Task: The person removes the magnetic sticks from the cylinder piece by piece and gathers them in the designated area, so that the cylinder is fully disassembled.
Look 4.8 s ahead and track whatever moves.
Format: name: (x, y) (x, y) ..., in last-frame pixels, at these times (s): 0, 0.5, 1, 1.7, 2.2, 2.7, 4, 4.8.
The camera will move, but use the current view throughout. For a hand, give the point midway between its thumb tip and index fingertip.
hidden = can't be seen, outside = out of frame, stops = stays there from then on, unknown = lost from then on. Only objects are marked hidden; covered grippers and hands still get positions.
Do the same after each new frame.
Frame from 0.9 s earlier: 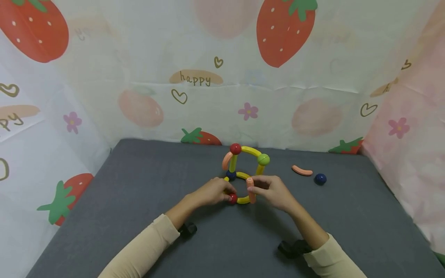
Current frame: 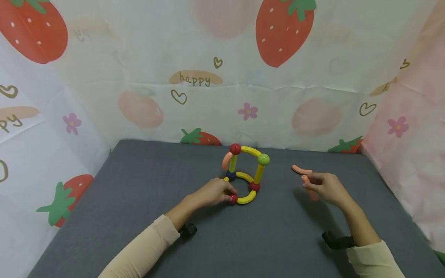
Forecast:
straight peach magnetic stick: (310, 188) (326, 191) (327, 193) hidden hidden hidden (336, 198) (336, 198)
left hand: (232, 193) (232, 193) (232, 193) (232, 193) (232, 192) (231, 192) (231, 183) (225, 153)
right hand: (294, 179) (312, 187) (313, 188) (311, 183) (291, 170) (272, 152) (231, 146) (229, 148)

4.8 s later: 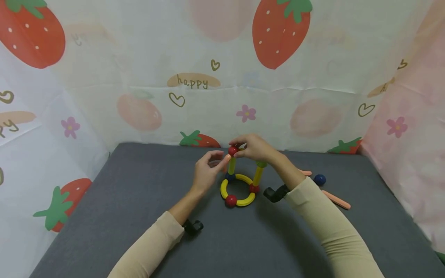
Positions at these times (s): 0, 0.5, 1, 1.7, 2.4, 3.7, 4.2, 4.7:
curved peach magnetic stick: (225, 162) (226, 162) (226, 165) (210, 169) (181, 165) (149, 184) stops
left hand: (224, 155) (227, 156) (225, 157) (211, 160) (183, 156) (156, 172) (189, 154) (229, 159)

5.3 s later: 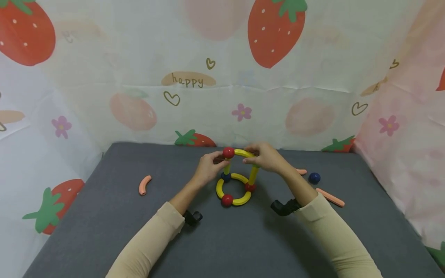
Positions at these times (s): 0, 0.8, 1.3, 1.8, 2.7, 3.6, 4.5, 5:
curved yellow magnetic stick: (243, 153) (243, 153) (242, 152) (241, 151) (243, 158) (247, 161) stops
right hand: (239, 155) (238, 153) (234, 151) (234, 151) (234, 151) (236, 150) (246, 159) (248, 159)

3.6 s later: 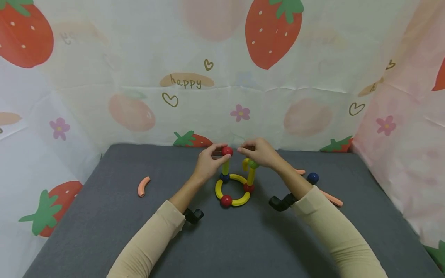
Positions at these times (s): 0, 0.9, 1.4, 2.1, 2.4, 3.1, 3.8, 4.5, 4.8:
curved yellow magnetic stick: (245, 162) (245, 162) (245, 162) (245, 162) (245, 162) (243, 167) (242, 171) (236, 180) (225, 180)
left hand: (226, 149) (227, 150) (227, 150) (223, 151) (224, 155) (239, 164) (242, 166) (235, 170) (226, 170)
right hand: (235, 150) (245, 159) stops

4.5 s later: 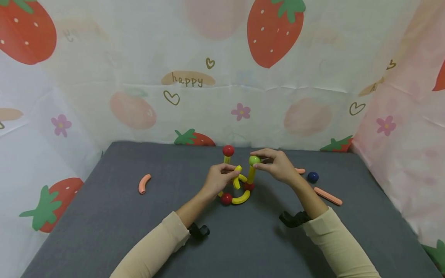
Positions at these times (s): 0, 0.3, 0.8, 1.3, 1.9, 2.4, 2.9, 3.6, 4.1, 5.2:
curved yellow magnetic stick: (236, 178) (226, 178) (197, 178) (172, 177) (161, 182) (157, 184) stops
green magnetic ball: (254, 161) (254, 161) (254, 161) (254, 161) (254, 161) (254, 161) (254, 161) (254, 161) (252, 160) (274, 159)
left hand: (235, 168) (226, 169) (199, 168) (176, 167) (168, 174) (164, 174) (182, 169) (237, 176) (247, 166) (250, 167)
right hand: (247, 159) (246, 159) (247, 159) (247, 159) (247, 160) (246, 159) (246, 159) (246, 159) (245, 160) (265, 156)

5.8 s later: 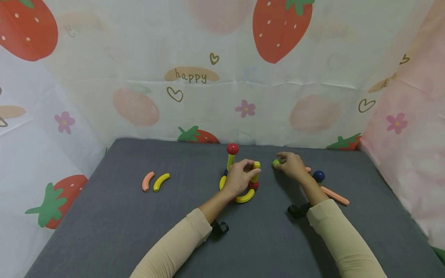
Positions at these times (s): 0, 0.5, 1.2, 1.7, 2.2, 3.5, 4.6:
left hand: (254, 165) (254, 165) (255, 165) (255, 165) (254, 165) (249, 166) (230, 153)
right hand: (269, 159) (270, 159) (269, 156) (261, 156) (257, 158) (253, 159) (231, 147)

